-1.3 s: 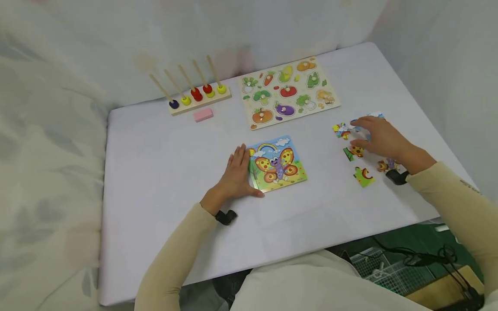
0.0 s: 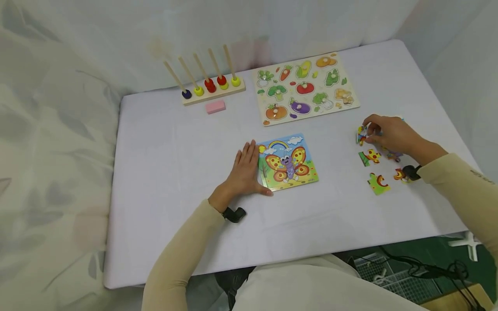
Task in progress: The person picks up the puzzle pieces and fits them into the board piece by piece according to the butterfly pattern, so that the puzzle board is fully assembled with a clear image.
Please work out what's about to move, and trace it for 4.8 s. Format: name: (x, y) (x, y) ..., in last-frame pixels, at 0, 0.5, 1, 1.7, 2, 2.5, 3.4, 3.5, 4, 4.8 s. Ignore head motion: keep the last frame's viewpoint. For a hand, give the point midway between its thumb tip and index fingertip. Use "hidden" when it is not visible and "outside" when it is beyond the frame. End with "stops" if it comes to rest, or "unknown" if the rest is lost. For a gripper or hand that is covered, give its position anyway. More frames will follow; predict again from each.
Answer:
sun corner puzzle piece: (362, 135) (360, 134) (356, 136) (351, 136) (344, 129) (287, 146) (266, 152) stops
right hand: (361, 134) (360, 135) (357, 136) (354, 128) (342, 120) (285, 135) (266, 154) (267, 154) (264, 154) (262, 153)

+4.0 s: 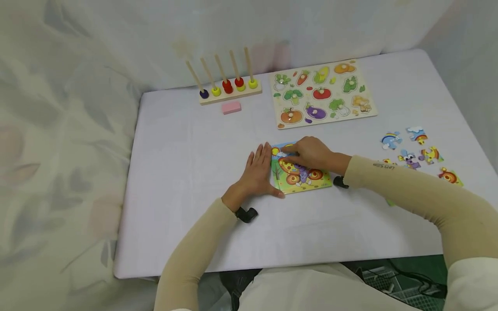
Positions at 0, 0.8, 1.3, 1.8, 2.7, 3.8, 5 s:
right hand: (277, 157) (276, 155) (275, 155) (277, 149) (279, 155) (396, 128) (391, 134)

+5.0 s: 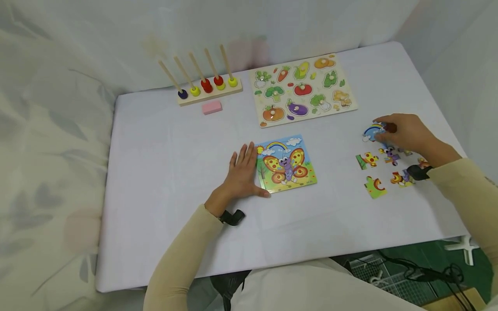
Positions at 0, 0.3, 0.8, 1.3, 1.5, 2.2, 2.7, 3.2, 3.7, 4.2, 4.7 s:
rainbow puzzle piece: (373, 131) (372, 132) (375, 130) (376, 133) (374, 131) (276, 149) stops
right hand: (371, 128) (371, 124) (373, 125) (376, 131) (372, 130) (276, 150) stops

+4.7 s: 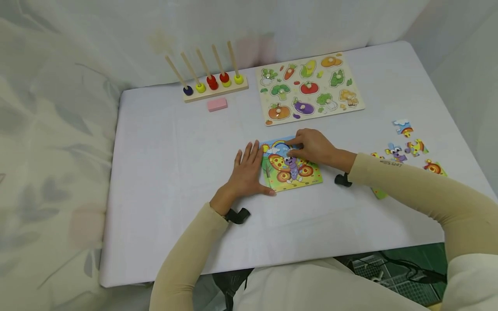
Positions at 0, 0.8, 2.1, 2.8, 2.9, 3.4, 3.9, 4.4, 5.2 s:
cloud corner puzzle piece: (403, 128) (403, 128) (366, 120) (303, 146) stops
right hand: (281, 150) (386, 108) (362, 117) (299, 145) (298, 145) (297, 146) (297, 147) (297, 146) (374, 156)

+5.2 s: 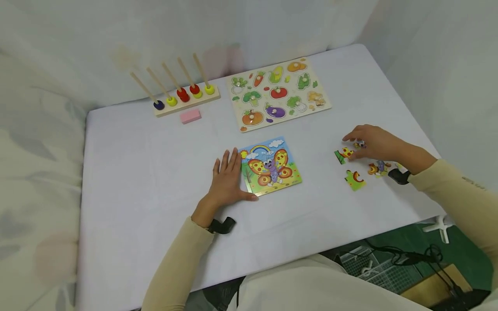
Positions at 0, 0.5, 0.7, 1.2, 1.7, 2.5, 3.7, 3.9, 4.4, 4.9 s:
tree and wing puzzle piece: (345, 155) (346, 155) (347, 155) (338, 142) (272, 161) (252, 167) stops
right hand: (343, 150) (345, 156) (344, 156) (332, 140) (270, 158) (249, 166) (250, 172) (250, 173) (249, 171) (245, 173)

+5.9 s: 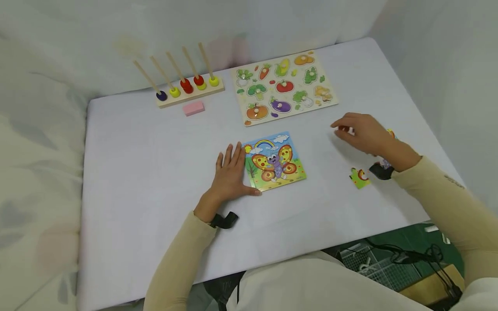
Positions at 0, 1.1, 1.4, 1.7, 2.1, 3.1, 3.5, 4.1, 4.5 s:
butterfly face puzzle piece: hidden (375, 142) (373, 140) (371, 141) (370, 140) (382, 131) (378, 131) (286, 161) (273, 160)
right hand: (330, 131) (365, 143) (364, 141) (366, 139) (365, 138) (378, 131) (374, 134) (285, 165) (269, 164)

